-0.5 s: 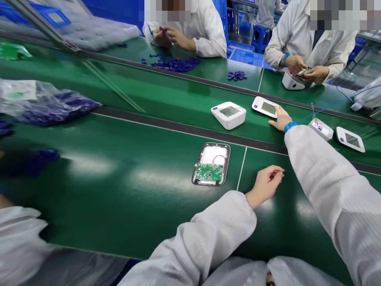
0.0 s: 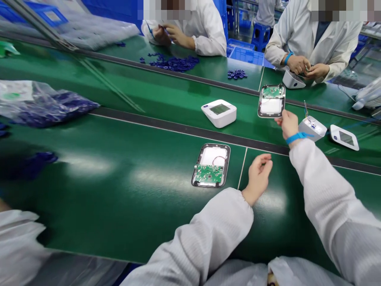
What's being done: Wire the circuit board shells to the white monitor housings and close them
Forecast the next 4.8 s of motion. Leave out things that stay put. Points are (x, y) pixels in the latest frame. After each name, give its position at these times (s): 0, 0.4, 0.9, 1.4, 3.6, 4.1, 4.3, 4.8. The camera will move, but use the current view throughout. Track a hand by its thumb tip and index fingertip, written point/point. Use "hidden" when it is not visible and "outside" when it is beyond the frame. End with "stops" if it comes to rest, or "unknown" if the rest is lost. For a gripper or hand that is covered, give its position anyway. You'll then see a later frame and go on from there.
white display shell with circuit board: (271, 101) (271, 151) (298, 156) (314, 192) (286, 191) (288, 191) (289, 191) (296, 195)
white monitor housing with wires: (313, 129) (313, 129) (310, 143) (314, 208) (314, 203) stops
left hand: (269, 160)/(270, 156) (265, 156)/(265, 146) (241, 150)/(251, 136) (228, 166)/(277, 165) (280, 218)/(288, 196) (282, 218)/(291, 199) (281, 216)/(287, 203) (286, 221)/(290, 196)
right hand: (281, 109)/(276, 117) (287, 142)/(289, 135) (319, 154)/(312, 158) (322, 198)/(315, 202) (283, 203)/(283, 209) (284, 203)/(282, 207) (285, 202)/(282, 206) (287, 201)/(283, 189)

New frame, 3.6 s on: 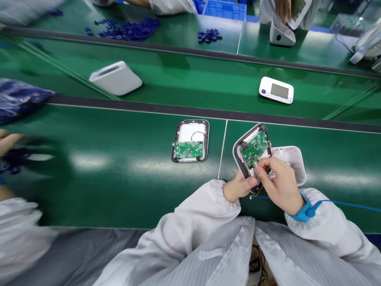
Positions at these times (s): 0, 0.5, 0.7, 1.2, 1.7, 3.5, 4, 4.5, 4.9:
right hand: (257, 167)/(258, 172) (258, 166)/(258, 171) (258, 166)/(257, 170) (259, 165)/(253, 153) (262, 163)/(261, 146) (276, 149)/(278, 153) (266, 157)/(267, 162) stops

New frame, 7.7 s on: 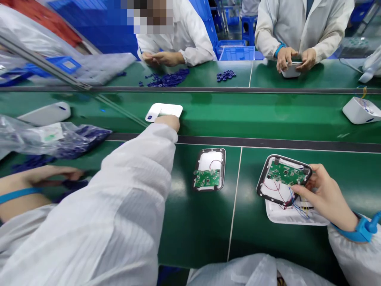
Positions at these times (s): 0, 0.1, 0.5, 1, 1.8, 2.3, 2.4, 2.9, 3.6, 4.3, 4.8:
white display shell with circuit board: (284, 180) (283, 181) (285, 182) (285, 181) (284, 179) (286, 177) (292, 188) (279, 188) (273, 181) (284, 179) (286, 181)
white display shell with circuit board: (164, 112) (160, 114) (154, 113) (145, 106) (205, 134) (209, 168) stops
left hand: (193, 118)/(183, 125) (188, 120)/(177, 125) (178, 119)/(160, 112) (153, 112)/(145, 111) (190, 133)/(194, 124) (195, 194)/(202, 184) (198, 195)/(203, 183) (278, 219)/(273, 169) (281, 227)/(281, 173) (284, 220)/(286, 170) unknown

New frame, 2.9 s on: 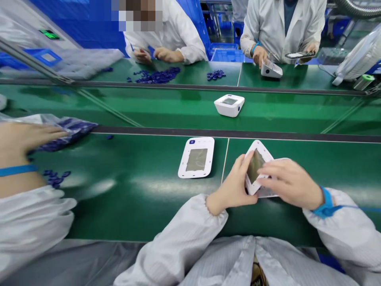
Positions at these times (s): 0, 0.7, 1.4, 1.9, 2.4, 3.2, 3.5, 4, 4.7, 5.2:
white display shell with circuit board: (257, 167) (253, 162) (262, 161) (264, 162) (266, 162) (269, 165) (277, 172) (283, 180) (272, 171) (266, 176)
left hand: (258, 197)/(253, 152) (258, 198)/(261, 156) (260, 192)/(266, 154) unknown
right hand: (269, 182)/(263, 182) (267, 162)/(271, 167) (267, 161)/(268, 167) (266, 159)/(269, 166) (269, 179)/(270, 178) (272, 173)/(271, 174) (274, 167)/(271, 164) (297, 154)/(290, 160) (279, 182)/(284, 162) (278, 179)/(272, 158)

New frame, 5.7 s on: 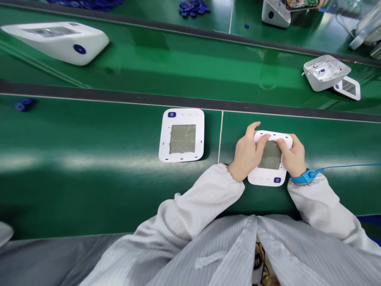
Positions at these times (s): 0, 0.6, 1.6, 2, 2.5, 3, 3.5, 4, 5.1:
white display shell with circuit board: (270, 158) (277, 169) (281, 170) (281, 168) (279, 166) (272, 151) (301, 125) (331, 77) (319, 76)
white monitor housing with wires: hidden hidden hidden hidden hidden (272, 163) (301, 132) (327, 87) (316, 86)
white monitor housing with wires: (326, 73) (326, 73) (326, 73) (326, 73) (326, 73) (326, 73) (326, 73) (326, 73) (241, 60)
white display shell with circuit board: (348, 87) (348, 87) (348, 87) (348, 87) (348, 87) (348, 87) (348, 87) (348, 87) (309, 115)
left hand: (267, 135)/(259, 124) (282, 202)/(274, 147) (280, 194)/(272, 152) (280, 196)/(273, 147) (277, 191)/(269, 145) (262, 172)/(257, 143) (248, 141)/(245, 127) (251, 141)/(253, 135) (238, 72)/(234, 69)
right hand: (276, 138)/(277, 139) (273, 176)/(272, 146) (263, 167)/(251, 142) (255, 135)/(254, 120) (286, 139)/(283, 135) (278, 183)/(298, 147) (330, 124)/(329, 116) (328, 76)/(338, 71) (321, 124)/(310, 122)

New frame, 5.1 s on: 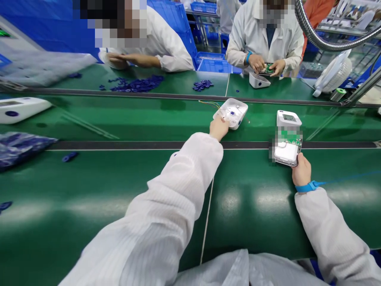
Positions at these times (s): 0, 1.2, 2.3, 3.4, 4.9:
white monitor housing with wires: (231, 114) (252, 194) (263, 185) stops
white display shell with circuit board: (287, 147) (203, 167) (216, 186) (221, 183) (222, 184)
left hand: (230, 121)/(227, 118) (198, 176)/(222, 152) unknown
right hand: (300, 152)/(292, 151) (249, 174)/(264, 186) (236, 194)/(237, 196) stops

